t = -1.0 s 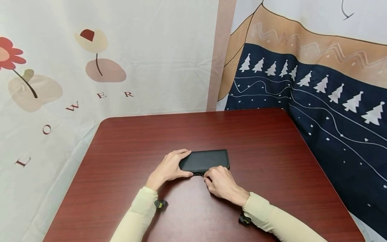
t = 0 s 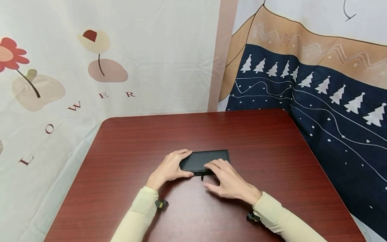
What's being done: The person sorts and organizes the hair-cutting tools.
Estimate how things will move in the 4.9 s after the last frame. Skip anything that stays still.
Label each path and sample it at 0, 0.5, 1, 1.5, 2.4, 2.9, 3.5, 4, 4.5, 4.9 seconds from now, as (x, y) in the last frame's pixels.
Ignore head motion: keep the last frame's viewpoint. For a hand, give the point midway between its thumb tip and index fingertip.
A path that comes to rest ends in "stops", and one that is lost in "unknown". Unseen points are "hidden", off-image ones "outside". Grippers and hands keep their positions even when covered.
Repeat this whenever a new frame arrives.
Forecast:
left hand: (187, 163) (187, 163) (187, 163) (187, 163) (187, 163) (187, 160) (193, 166) (199, 180) (196, 183) (195, 183)
right hand: (199, 176) (205, 170) (208, 165) (210, 163) stops

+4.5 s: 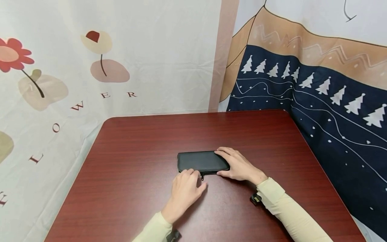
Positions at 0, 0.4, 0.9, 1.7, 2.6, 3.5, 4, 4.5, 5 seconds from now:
left hand: (196, 183) (195, 183) (193, 180) (190, 179) (175, 180) (168, 173) (167, 167) (168, 162) (170, 159)

